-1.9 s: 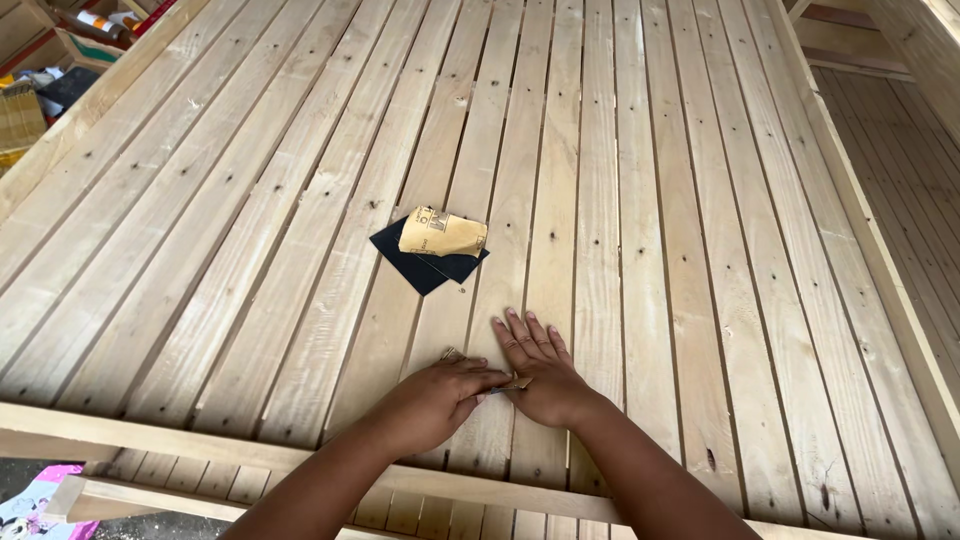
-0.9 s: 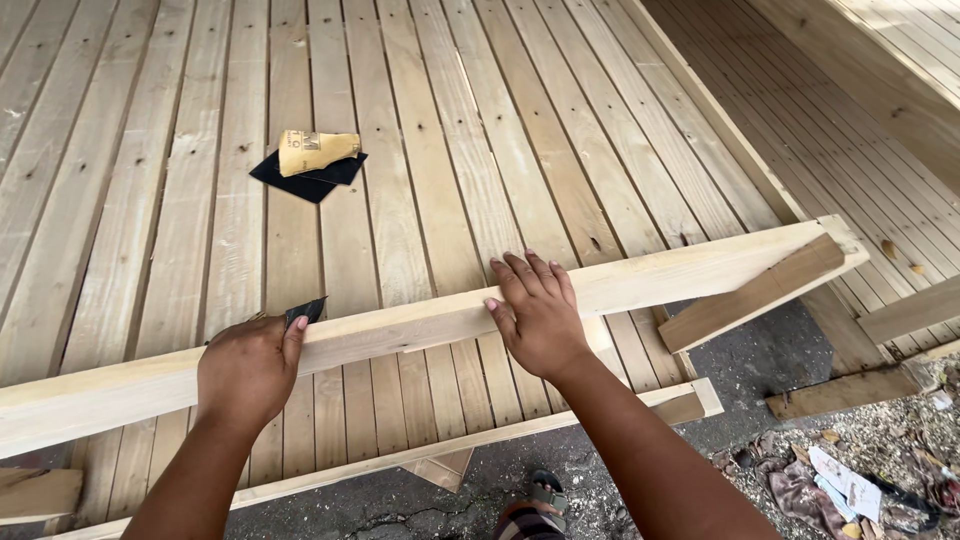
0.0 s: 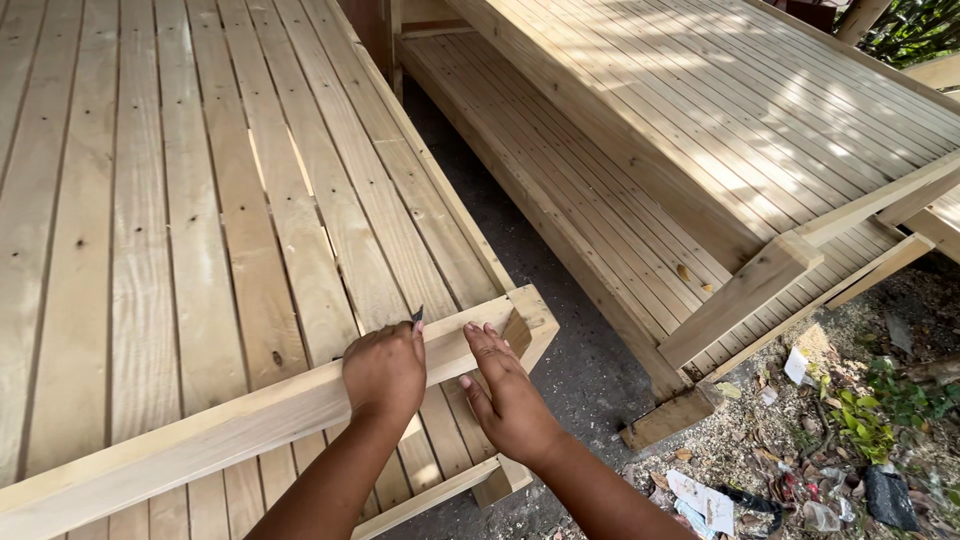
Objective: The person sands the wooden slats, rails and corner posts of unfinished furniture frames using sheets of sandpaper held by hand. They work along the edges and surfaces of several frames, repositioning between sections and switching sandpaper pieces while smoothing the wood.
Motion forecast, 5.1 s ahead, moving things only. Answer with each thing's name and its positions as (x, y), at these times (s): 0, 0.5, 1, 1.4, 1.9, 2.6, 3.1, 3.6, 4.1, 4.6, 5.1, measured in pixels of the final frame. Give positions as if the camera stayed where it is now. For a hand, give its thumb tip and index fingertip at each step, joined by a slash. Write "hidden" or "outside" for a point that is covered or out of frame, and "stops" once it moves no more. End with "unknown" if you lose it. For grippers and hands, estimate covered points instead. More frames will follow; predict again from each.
black sandpaper piece with yellow backing: (411, 321) (465, 293) (602, 316) (524, 306) (519, 314) (503, 289) (499, 291) (509, 296) (502, 308) (508, 312) (514, 311)
left hand: (418, 325)/(409, 343) (430, 269)/(462, 278) (478, 296)/(467, 299) (469, 311)/(453, 334) (451, 298)/(439, 328) (451, 300)/(437, 331) (450, 301)/(435, 331) stops
right hand: (463, 381)/(469, 328) (494, 335)/(449, 329) (581, 321)/(590, 316) (517, 306)/(521, 276) (512, 341)/(493, 308) (485, 300)/(473, 277) (484, 301)/(472, 280) (495, 308)/(481, 288) (494, 343)/(474, 301) (491, 339)/(474, 303) (510, 355)/(492, 320)

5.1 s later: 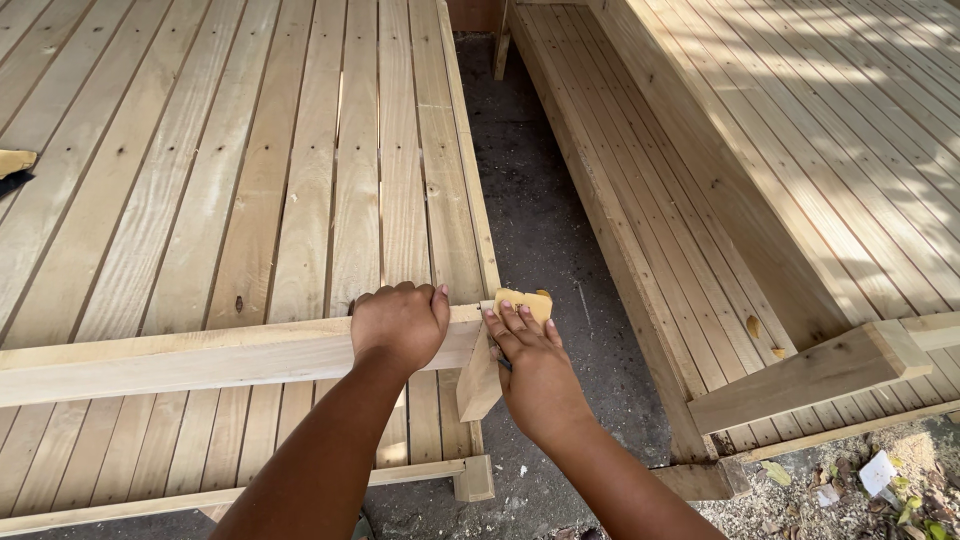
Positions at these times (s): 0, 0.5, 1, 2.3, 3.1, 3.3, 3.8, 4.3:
black sandpaper piece with yellow backing: (519, 318) (503, 311) (513, 321) (533, 337) (536, 341) (524, 306) (532, 338) (530, 346)
right hand: (501, 363)/(492, 321) (492, 345)/(481, 304) (502, 318)/(506, 280) (523, 308)/(515, 286) (525, 314)/(518, 292) (522, 309)/(516, 289) (517, 312)/(519, 285) (515, 320)/(517, 287)

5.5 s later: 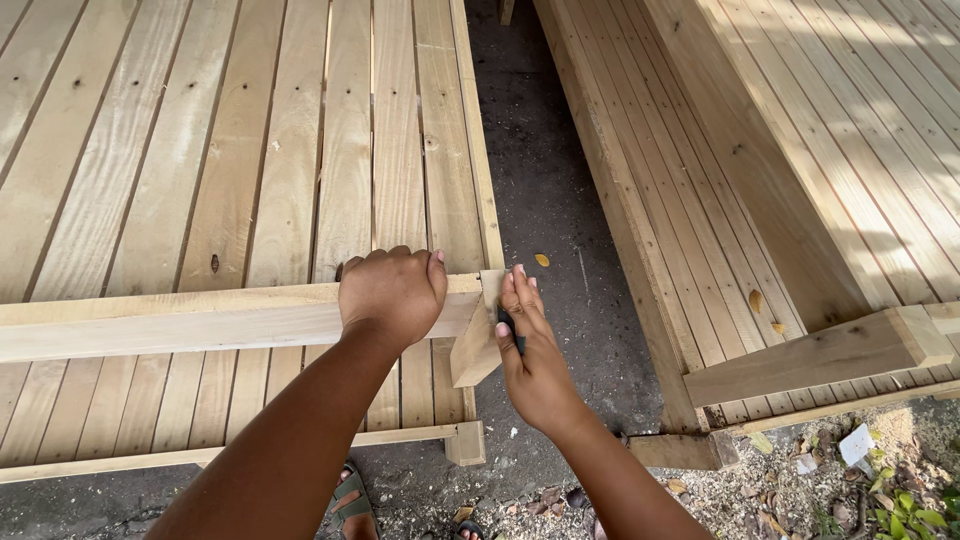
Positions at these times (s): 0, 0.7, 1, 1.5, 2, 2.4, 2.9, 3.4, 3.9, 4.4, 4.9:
black sandpaper piece with yellow backing: (510, 326) (502, 287) (514, 262) (518, 267) (518, 285) (518, 276) (531, 311) (532, 314) (531, 313) (525, 289) (520, 268)
right hand: (496, 303)/(501, 257) (493, 284)/(500, 239) (500, 261)/(509, 229) (503, 258)/(521, 224) (508, 281)/(522, 249) (512, 265)/(517, 241) (522, 291)/(521, 263) (523, 289)/(521, 261) (522, 291)/(525, 264) (518, 276)/(525, 251) (521, 267)/(514, 256)

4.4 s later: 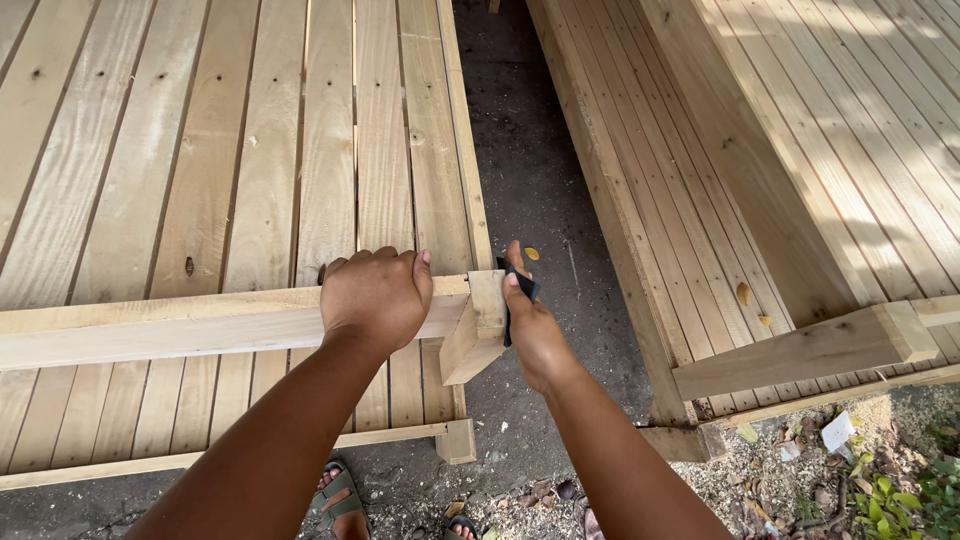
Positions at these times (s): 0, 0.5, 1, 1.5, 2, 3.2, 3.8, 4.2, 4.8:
black sandpaper piece with yellow backing: (516, 287) (510, 265) (509, 262) (514, 275) (515, 301) (490, 263) (496, 287) (499, 283) (521, 314)
left hand: (422, 258)/(407, 286) (421, 258)/(407, 289) (421, 257)/(405, 288) (421, 257)/(405, 290) (422, 257)/(407, 285) (422, 257)/(406, 284) (424, 259)/(407, 285) (425, 258)/(411, 282) (464, 308)/(474, 254)
right hand: (509, 275)/(515, 248) (511, 265)/(504, 253) (510, 262)/(503, 244) (506, 266)/(511, 243) (500, 286)/(513, 248) (478, 263)/(483, 223) (462, 323)/(454, 262) (468, 308)/(462, 260) (512, 366)/(499, 344)

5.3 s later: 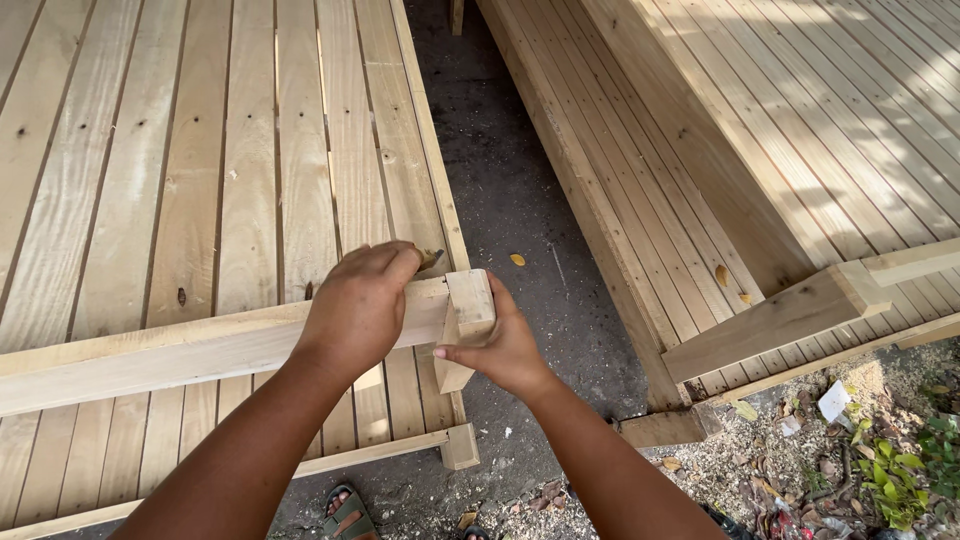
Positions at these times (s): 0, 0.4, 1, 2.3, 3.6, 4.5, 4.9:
black sandpaper piece with yellow backing: (415, 261) (471, 270) (474, 274) (456, 265) (470, 301) (464, 311) (440, 299)
left hand: (406, 283)/(418, 256) (475, 279)/(476, 258) (466, 278)/(469, 275) (453, 271)/(441, 285) (487, 326)/(511, 303) (493, 322)/(495, 314) (472, 325)/(476, 315)
right hand: (440, 346)/(482, 269) (447, 342)/(466, 299) (441, 346)/(460, 309) (440, 347)/(461, 301) (460, 356)/(488, 314) (501, 368)/(480, 333) (517, 350)/(494, 309)

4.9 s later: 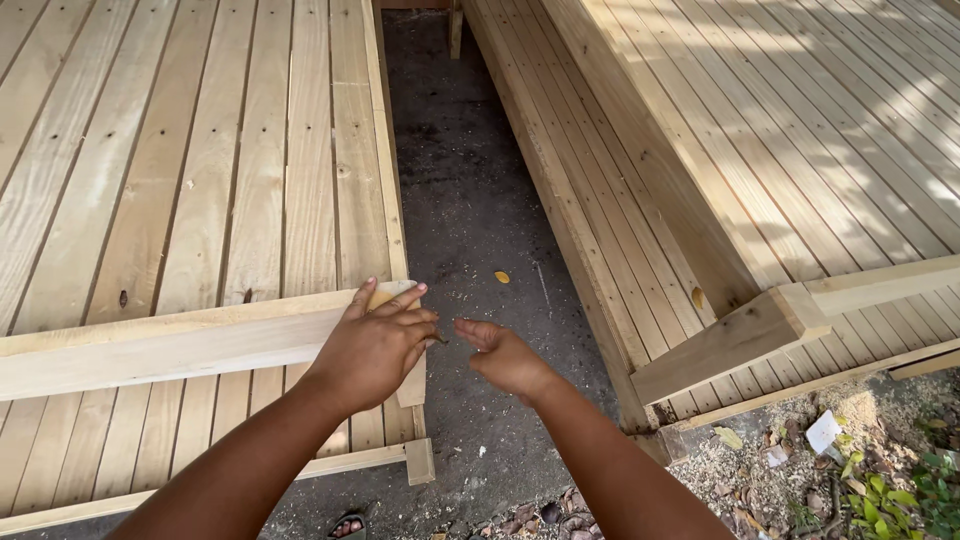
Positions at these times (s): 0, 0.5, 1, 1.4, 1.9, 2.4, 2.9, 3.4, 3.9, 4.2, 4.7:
black sandpaper piece with yellow backing: (396, 310) (399, 292) (383, 242) (501, 299) (417, 297) (424, 350) (425, 333) (418, 300) (425, 340) (427, 362) (428, 344)
left hand: (425, 337)/(433, 328) (413, 305)/(414, 302) (384, 243)/(406, 253) (348, 233)/(328, 227) (320, 275)/(317, 305) stops
right hand: (479, 365)/(460, 324) (466, 369)/(446, 329) (463, 316)/(466, 296) (495, 295)/(494, 270) (421, 317)/(388, 330) (421, 347)/(395, 354) (424, 338)/(399, 348) (422, 329)/(395, 340) (423, 343)/(409, 354) (422, 359)/(409, 372) (424, 347)/(417, 365)

